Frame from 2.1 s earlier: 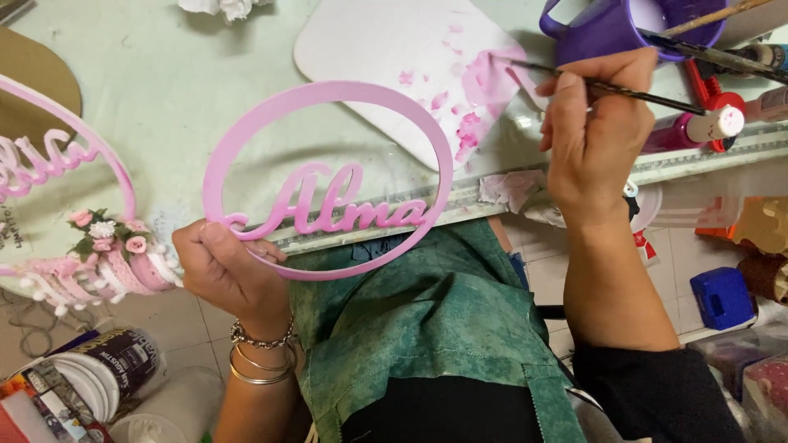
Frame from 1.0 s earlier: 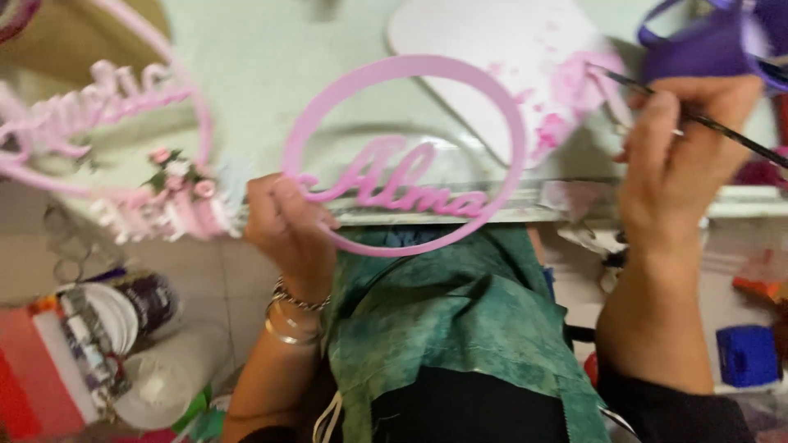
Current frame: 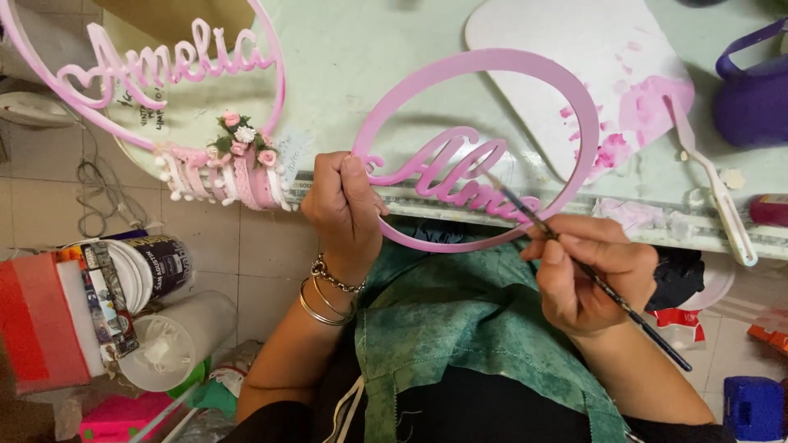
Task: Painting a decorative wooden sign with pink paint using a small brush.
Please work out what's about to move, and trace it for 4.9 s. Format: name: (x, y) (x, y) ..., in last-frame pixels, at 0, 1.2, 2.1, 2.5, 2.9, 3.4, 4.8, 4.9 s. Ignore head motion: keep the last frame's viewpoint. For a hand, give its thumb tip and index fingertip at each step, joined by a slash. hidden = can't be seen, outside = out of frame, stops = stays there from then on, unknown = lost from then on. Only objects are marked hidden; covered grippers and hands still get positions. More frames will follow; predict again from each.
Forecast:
thin black paintbrush: (587, 271) (573, 274) (571, 266) (573, 261) (562, 265) (558, 268) (529, 263) (535, 254)
right hand: (554, 246)/(560, 237) (548, 254)/(554, 244) (545, 250)/(550, 241) (547, 245)/(550, 233) (528, 240)/(531, 229) (525, 243)/(528, 231) (488, 245)/(498, 237) (492, 239)/(504, 232)

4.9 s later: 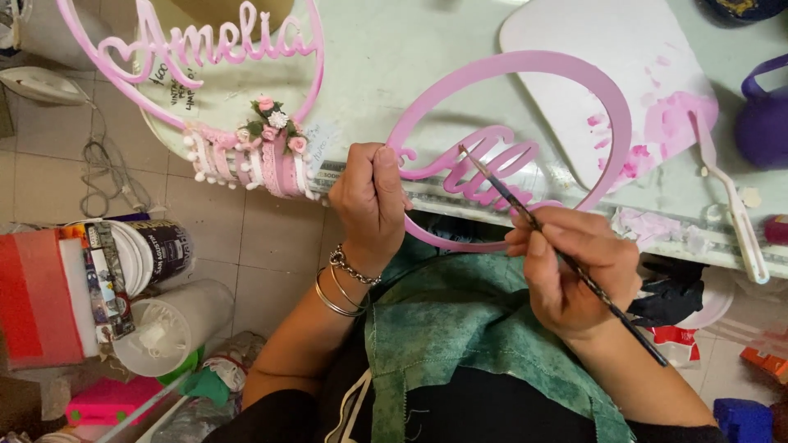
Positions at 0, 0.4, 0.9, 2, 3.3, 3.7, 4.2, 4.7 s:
thin black paintbrush: (563, 255) (566, 259) (660, 282) (592, 281) (592, 285) (600, 297) (567, 276) (564, 272)
right hand: (521, 238)/(532, 232) (526, 246)/(535, 238) (629, 255)/(631, 251) (558, 259)/(562, 255) (559, 259)/(560, 257) (560, 265)/(569, 262) (528, 255)/(539, 249) (523, 254)/(534, 246)

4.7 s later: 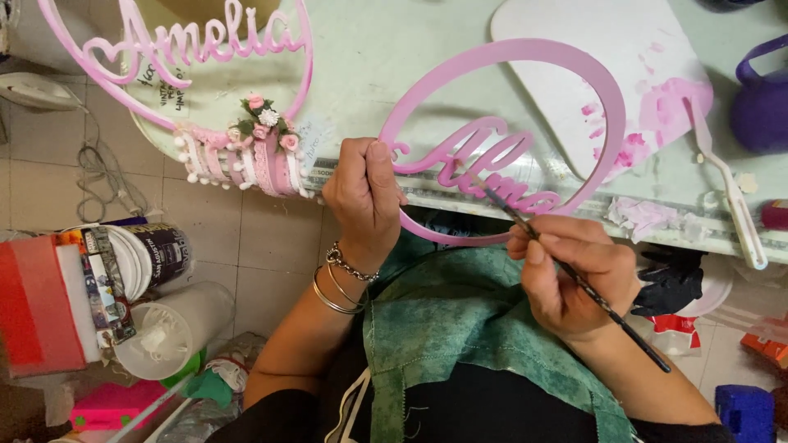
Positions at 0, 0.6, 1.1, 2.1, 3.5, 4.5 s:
thin black paintbrush: (561, 263) (571, 266) (635, 288) (625, 285) (604, 279) (622, 293)
right hand: (520, 246)/(531, 238) (532, 243)/(540, 236) (604, 262)/(622, 257) (595, 265)/(596, 259) (566, 259)/(570, 253) (591, 267)/(603, 260)

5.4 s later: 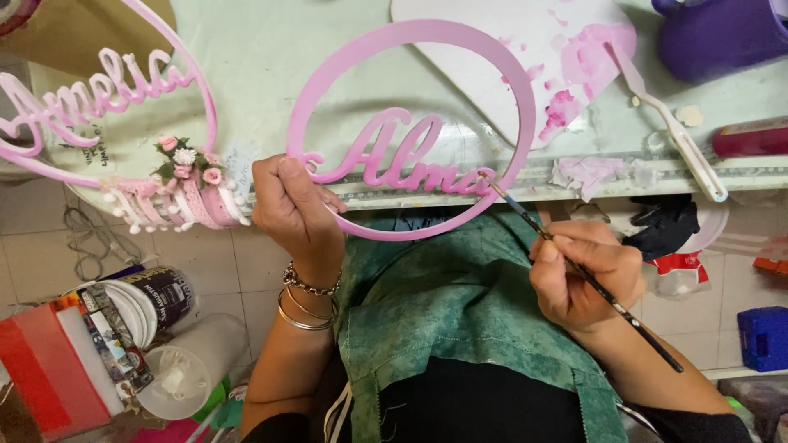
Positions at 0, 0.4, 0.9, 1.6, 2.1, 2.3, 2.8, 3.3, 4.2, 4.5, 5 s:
thin black paintbrush: (579, 269) (592, 273) (594, 277) (600, 282) (557, 274) (538, 258) (555, 215) (541, 233) (541, 234) (537, 233) (534, 229)
right hand: (549, 245)/(558, 259) (557, 242)/(582, 245) (562, 247)/(583, 247) (568, 253)/(586, 252) (531, 264)/(541, 252) (515, 250)/(523, 240) (517, 196)/(520, 193) (503, 208)/(491, 217) (508, 216)/(508, 203) stops

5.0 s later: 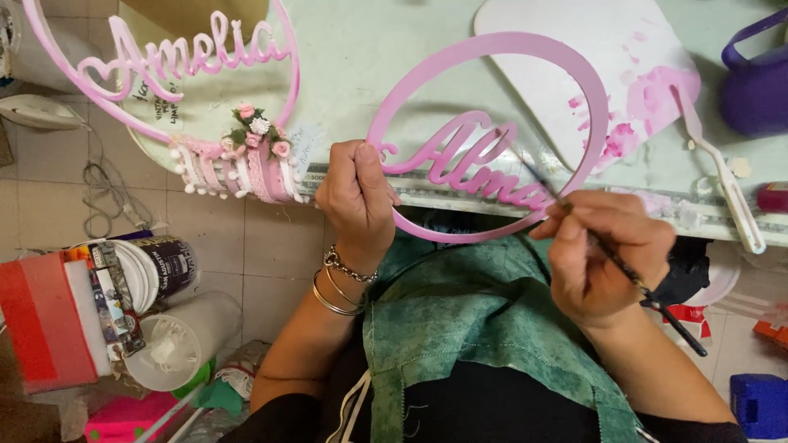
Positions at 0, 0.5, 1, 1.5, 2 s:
thin black paintbrush: (600, 242) (593, 254) (585, 254) (581, 257) (557, 253)
right hand: (570, 225)/(575, 215) (560, 230)/(565, 222) (556, 232)/(563, 222) (551, 232)/(555, 226) (528, 231)/(534, 221)

